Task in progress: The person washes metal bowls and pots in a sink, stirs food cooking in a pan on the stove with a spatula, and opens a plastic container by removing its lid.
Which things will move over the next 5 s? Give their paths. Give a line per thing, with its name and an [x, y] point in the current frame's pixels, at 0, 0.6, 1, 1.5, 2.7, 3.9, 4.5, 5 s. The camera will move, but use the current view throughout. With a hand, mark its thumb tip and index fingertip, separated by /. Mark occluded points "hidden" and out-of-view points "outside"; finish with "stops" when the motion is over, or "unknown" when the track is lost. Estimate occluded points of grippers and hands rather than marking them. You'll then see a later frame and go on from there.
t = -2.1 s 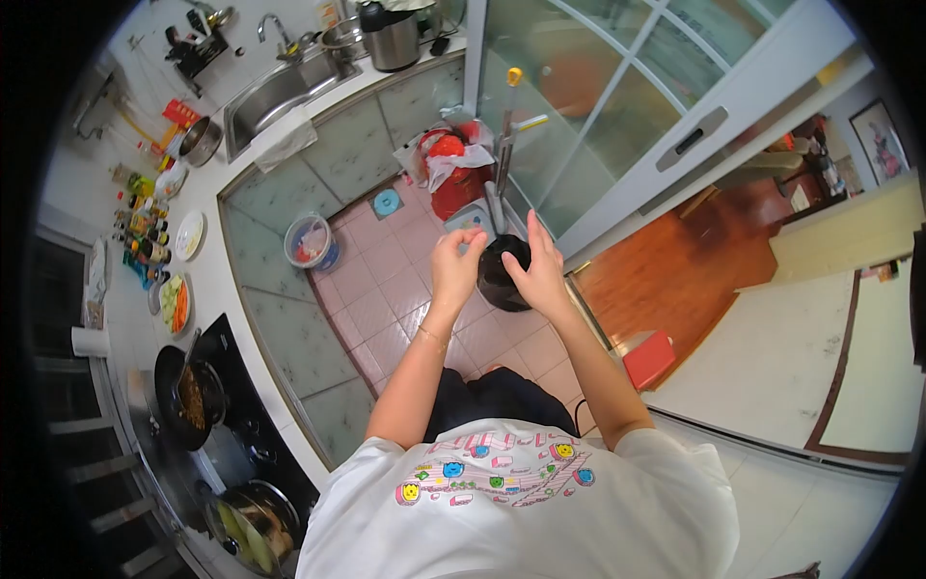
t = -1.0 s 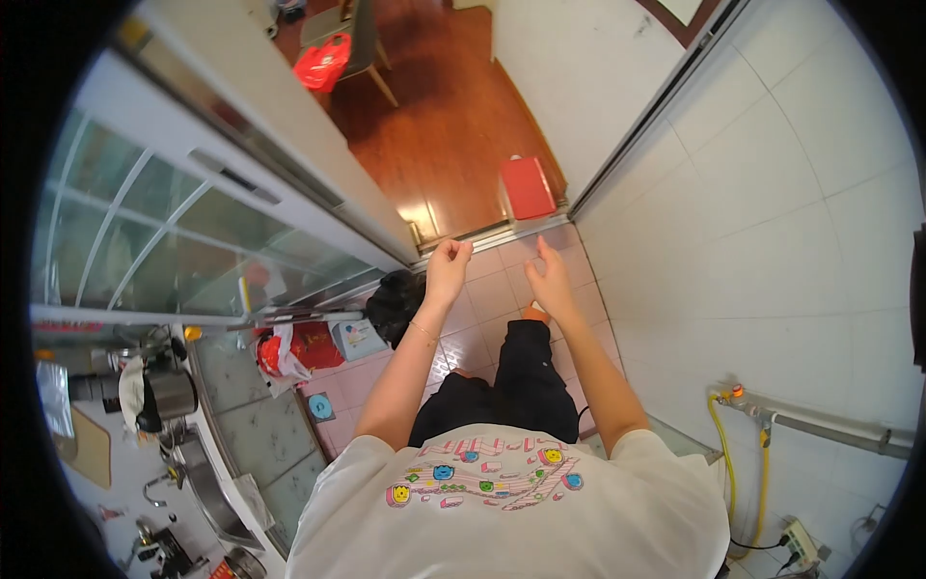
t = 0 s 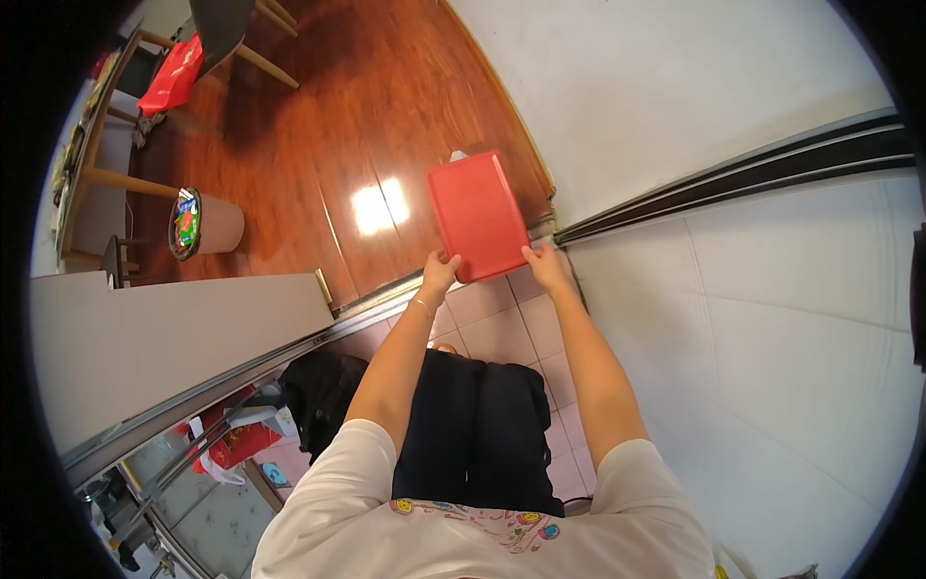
red rectangular plastic lid: [477, 216] [453, 237] [285, 408] hidden hidden outside stops
translucent plastic storage container: [477, 224] [470, 268] [354, 354] outside outside outside stops
left hand: [458, 253]/[444, 251] [427, 279]/[418, 285] [299, 461]/[298, 460] unknown
right hand: [521, 245]/[533, 241] [508, 261]/[519, 261] [399, 423]/[428, 410] unknown

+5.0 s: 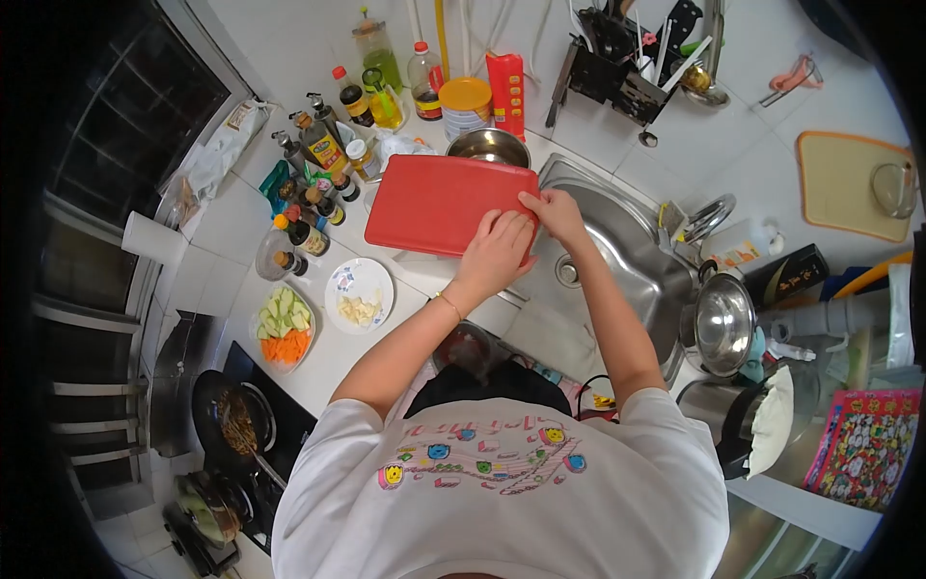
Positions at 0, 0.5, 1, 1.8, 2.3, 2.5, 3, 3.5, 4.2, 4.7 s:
red rectangular plastic lid: [451, 206] [462, 199] [465, 204] [466, 206] [466, 204] [468, 202] [463, 203] [469, 201] [473, 182] [373, 148]
translucent plastic storage container: [449, 232] [455, 225] [464, 232] [469, 230] [467, 229] [467, 228] [462, 226] [467, 218] [497, 214] [471, 214]
left hand: [532, 256]/[530, 222] [548, 234]/[541, 203] [531, 157]/[528, 147] [551, 155]/[542, 151] [555, 153]/[543, 157] [556, 156]/[543, 159] [553, 162]/[546, 163] [560, 150]/[547, 153] [522, 87]/[503, 107] [365, 22]/[352, 57]
right hand: [521, 195]/[536, 212] [525, 167]/[542, 186] [524, 182]/[546, 190] [530, 183]/[544, 192] [529, 180]/[547, 186] [532, 193]/[551, 198] [525, 193]/[536, 196] [532, 193]/[540, 203] [518, 245]/[527, 258] [538, 240]/[552, 225]

